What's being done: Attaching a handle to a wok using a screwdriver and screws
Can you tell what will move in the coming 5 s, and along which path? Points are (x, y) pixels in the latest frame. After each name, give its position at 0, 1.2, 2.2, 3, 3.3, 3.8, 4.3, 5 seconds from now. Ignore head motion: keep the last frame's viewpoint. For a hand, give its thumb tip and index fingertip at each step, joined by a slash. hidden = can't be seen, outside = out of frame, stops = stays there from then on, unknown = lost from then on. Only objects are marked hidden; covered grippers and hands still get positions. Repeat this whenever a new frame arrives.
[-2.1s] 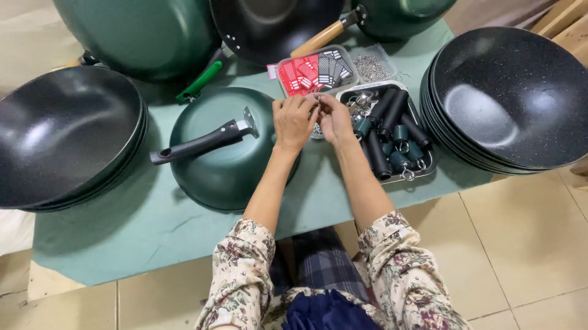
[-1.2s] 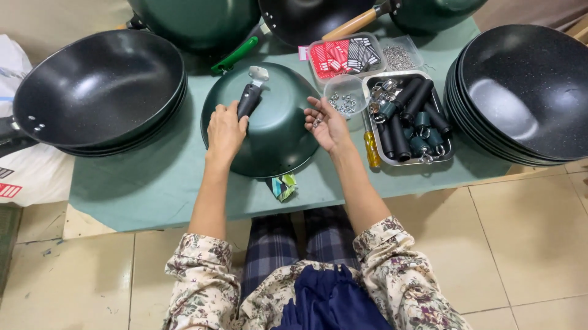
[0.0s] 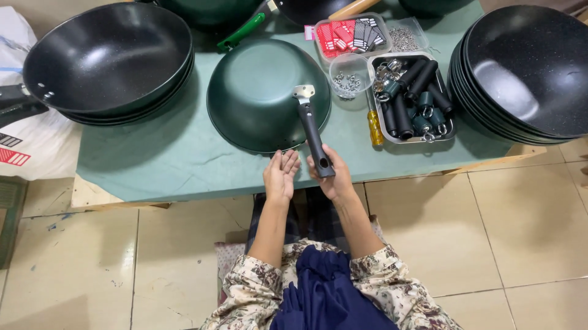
black wok handle with metal bracket: (312, 134) (313, 153) (298, 160) stops
dark green wok: (268, 96) (261, 82) (260, 71) stops
left hand: (279, 153)/(281, 150) (271, 129)/(269, 132) (285, 117)/(286, 124) (282, 116)/(284, 124) stops
right hand: (323, 142)/(313, 150) (327, 158)/(319, 173) (308, 164)/(304, 179) stops

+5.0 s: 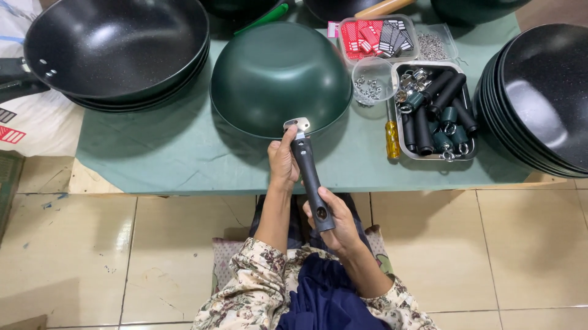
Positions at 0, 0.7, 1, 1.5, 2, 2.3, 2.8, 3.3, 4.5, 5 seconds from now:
small silver screws and nuts: hidden hidden hidden hidden hidden (342, 163) (349, 158) (318, 148) hidden hidden
left hand: (296, 127)/(297, 139) (294, 128)/(296, 139) (294, 128)/(296, 137) (294, 128)/(295, 138) (294, 128)/(296, 137) (296, 126)/(298, 136) (299, 125)/(301, 135) (299, 121)/(300, 135) (298, 126)/(297, 131) (297, 124)/(293, 123)
right hand: (321, 186)/(315, 200) (316, 186)/(311, 200) (315, 186)/(310, 199) (315, 186)/(310, 198) (320, 182)/(309, 183) (353, 154)/(342, 144) (343, 150)/(343, 131) (320, 128)/(318, 128) (304, 110)/(305, 111) (306, 108)/(307, 109)

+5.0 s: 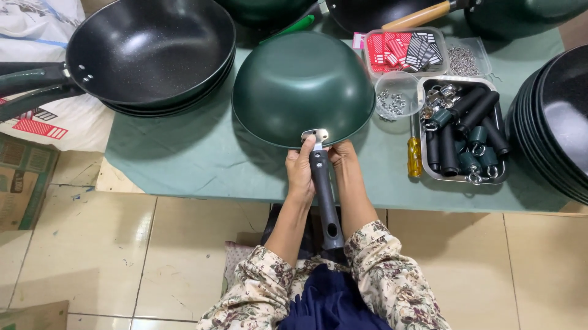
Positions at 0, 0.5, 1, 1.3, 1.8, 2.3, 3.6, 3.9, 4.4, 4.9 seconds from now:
small silver screws and nuts: hidden hidden hidden hidden hidden hidden hidden hidden (368, 163) (328, 151)
left hand: (314, 137)/(310, 135) (315, 139)/(310, 137) (315, 141)/(311, 139) (315, 142)/(312, 142) (315, 142)/(312, 141) (316, 139)/(312, 137) (317, 139)/(316, 141) (317, 144)/(317, 146) (317, 146)/(318, 152) (318, 150)/(317, 153)
right hand: (324, 119)/(325, 120) (324, 125)/(325, 126) (324, 123)/(325, 124) (328, 122)/(328, 123) (338, 116)/(337, 118) (335, 116)/(333, 118) (332, 125)/(330, 128) (337, 128)/(329, 133) (366, 153)/(368, 141) (343, 151)/(344, 140)

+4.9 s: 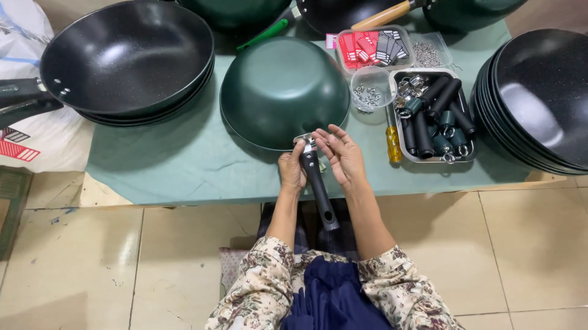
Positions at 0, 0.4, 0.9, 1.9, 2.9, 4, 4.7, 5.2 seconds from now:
right hand: (330, 139)/(329, 128) (330, 130)/(327, 122) (326, 137)/(323, 128) (313, 136)/(311, 122) (305, 137)/(302, 133) stops

